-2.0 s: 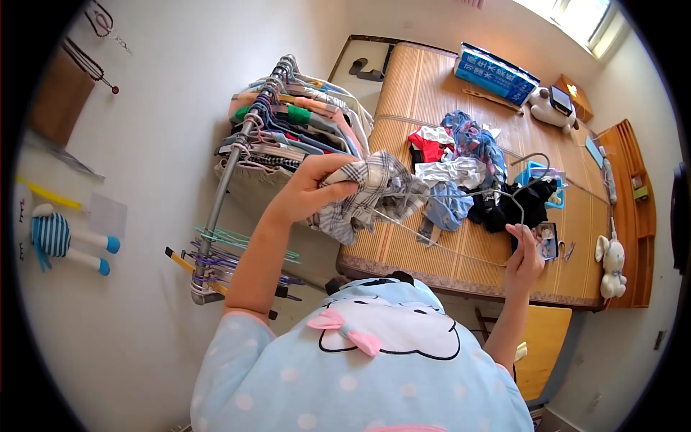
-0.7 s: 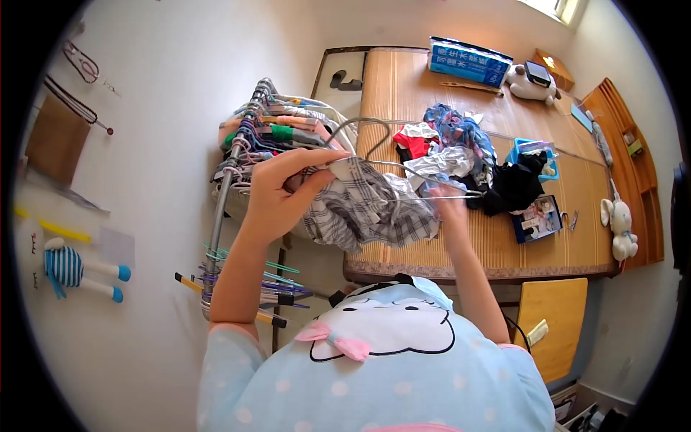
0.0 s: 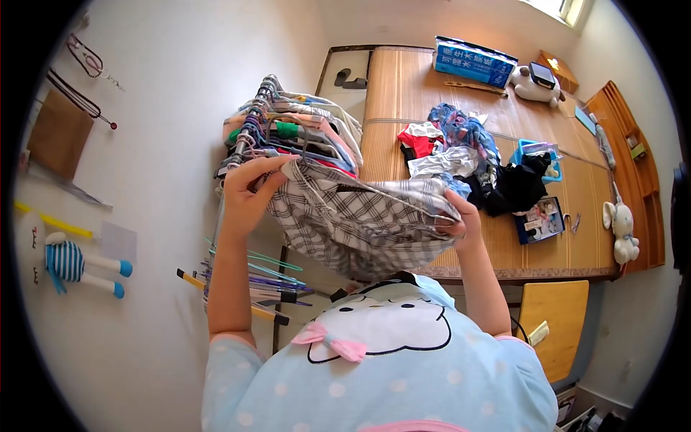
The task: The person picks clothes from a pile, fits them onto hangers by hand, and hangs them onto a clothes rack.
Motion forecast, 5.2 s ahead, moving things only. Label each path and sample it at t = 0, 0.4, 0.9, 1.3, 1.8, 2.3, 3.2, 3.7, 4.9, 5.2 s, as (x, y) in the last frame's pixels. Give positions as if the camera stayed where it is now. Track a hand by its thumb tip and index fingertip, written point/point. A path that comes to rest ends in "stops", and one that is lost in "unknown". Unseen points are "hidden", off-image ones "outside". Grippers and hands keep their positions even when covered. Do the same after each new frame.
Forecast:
grey plaid shirt: (362, 221) (376, 202) (398, 188) (386, 193) (421, 177) (448, 176) (377, 151) (363, 193) (317, 223) (289, 221)
grey wire hanger: (351, 189) (352, 161) (331, 134) (369, 130) (420, 104) (432, 95) (424, 86) (348, 173) (298, 208) (253, 194)
green wire hanger: (259, 259) (259, 259) (259, 259) (259, 259) (259, 259) (259, 259) (259, 259) (259, 259) (244, 271) (251, 267)
left hand: (285, 174)/(288, 153) (311, 173)/(319, 153) (307, 150)/(307, 133) (327, 133)/(330, 111) (325, 125)/(325, 113) (458, 186)/(452, 161) (315, 118)/(308, 108) (365, 258)/(359, 228) (266, 275)/(259, 273) (277, 268)/(271, 271)
right hand: (449, 190)/(436, 191) (451, 187)/(436, 179) (485, 159)/(488, 145) (416, 160)/(414, 149) (448, 111)/(444, 127) (452, 109)/(447, 115) (445, 92)/(441, 92) (360, 170)/(356, 170) (301, 206)/(301, 210) (244, 190)/(248, 195)

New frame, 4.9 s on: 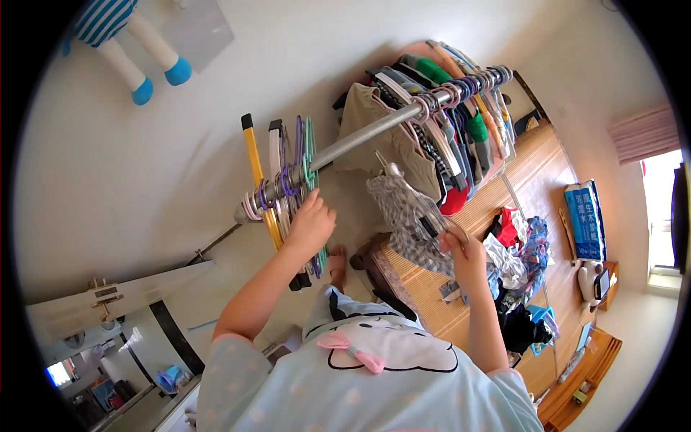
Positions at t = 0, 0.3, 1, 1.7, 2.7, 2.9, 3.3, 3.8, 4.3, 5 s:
grey plaid shirt: (410, 221) (391, 190) (385, 169) stops
grey wire hanger: (432, 216) (407, 150) (400, 136) stops
light blue patterned top: (482, 288) (482, 288) (482, 288) (478, 280) (519, 345) (522, 332) (520, 334) (529, 333) (526, 324) (528, 358)
left hand: (331, 225)/(327, 217) (350, 233)/(342, 230) (420, 224)/(427, 205) (468, 322)/(471, 312) (512, 358)/(517, 348) (512, 319)/(510, 303) (515, 309)/(525, 274) (514, 311)/(551, 287) (526, 302)/(538, 282) (542, 337)/(540, 329)
right hand: (449, 234)/(442, 233) (414, 145)/(408, 151) (453, 253)/(454, 247) (470, 289)/(475, 301) (532, 353)/(532, 333) (540, 357)/(555, 349) (549, 369)/(564, 372) (559, 363)/(562, 353) (550, 356)/(551, 357) (557, 374)/(559, 374)

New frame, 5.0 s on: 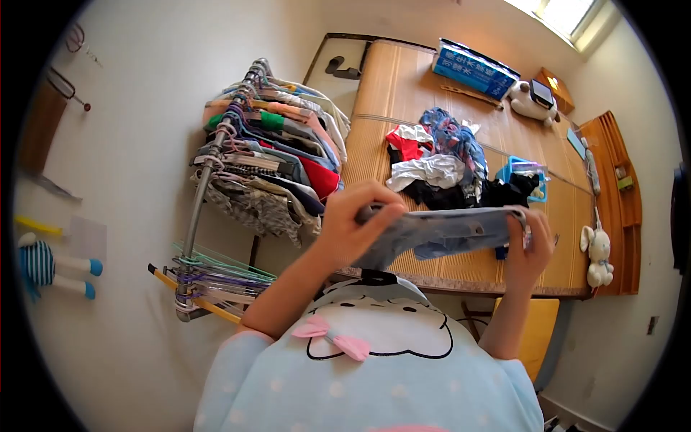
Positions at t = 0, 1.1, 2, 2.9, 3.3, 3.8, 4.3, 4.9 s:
light blue patterned top: (437, 232) (265, 303) (294, 267) (319, 233) (306, 252) (308, 238) (301, 239) (313, 227)
green wire hanger: (229, 262) (231, 261) (353, 197) (439, 224) (437, 232) (438, 223) (420, 218) (383, 224)
left hand: (402, 206)/(398, 201) (320, 283)/(313, 283) (320, 238)/(308, 231) (307, 201)/(305, 187) (300, 204)/(297, 189) (290, 195)/(288, 177) (295, 191)/(291, 170) (326, 200)/(333, 175)
right hand: (503, 210)/(507, 208) (248, 271)/(252, 267) (434, 209)/(418, 205) (500, 258)/(490, 244) (505, 261)/(493, 248) (503, 257)/(492, 243) (475, 256)/(462, 240) (397, 250)/(380, 236)

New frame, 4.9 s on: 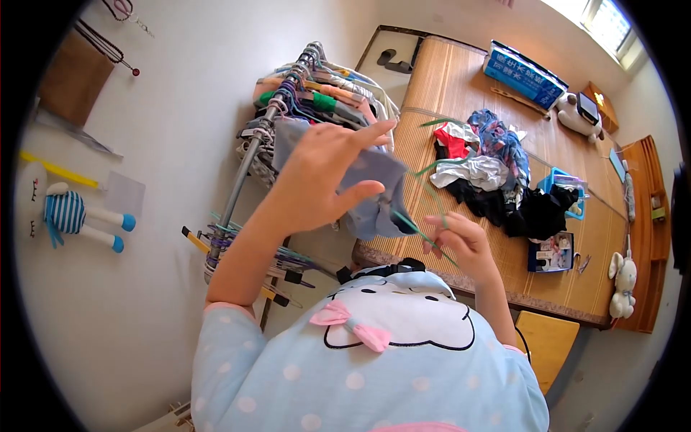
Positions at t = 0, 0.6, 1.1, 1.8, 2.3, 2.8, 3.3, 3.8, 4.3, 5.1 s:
light blue patterned top: (365, 192) (369, 205) (375, 195) (413, 189) (427, 174) (430, 188) (381, 199) (329, 226) (287, 191) (333, 206)
green wire hanger: (426, 211) (426, 189) (388, 166) (407, 141) (490, 110) (467, 129) (373, 167) (288, 192) (270, 168) (282, 171)
left hand: (378, 172)/(387, 149) (376, 157)/(403, 142) (341, 156)/(365, 142) (374, 140)/(389, 118) (317, 128)/(313, 118) (349, 154)/(321, 115) (352, 246)/(352, 231) (271, 191)/(270, 186) (268, 176)/(253, 171) (435, 215)/(426, 191)
right hand: (437, 237)/(423, 221) (408, 203)/(408, 186) (463, 203)/(458, 187) (470, 174)/(469, 161) (531, 154)/(528, 150) (499, 153)/(489, 150) (409, 187)/(402, 187) (321, 200)/(314, 193) (280, 176)/(275, 173) (471, 215)/(477, 209)

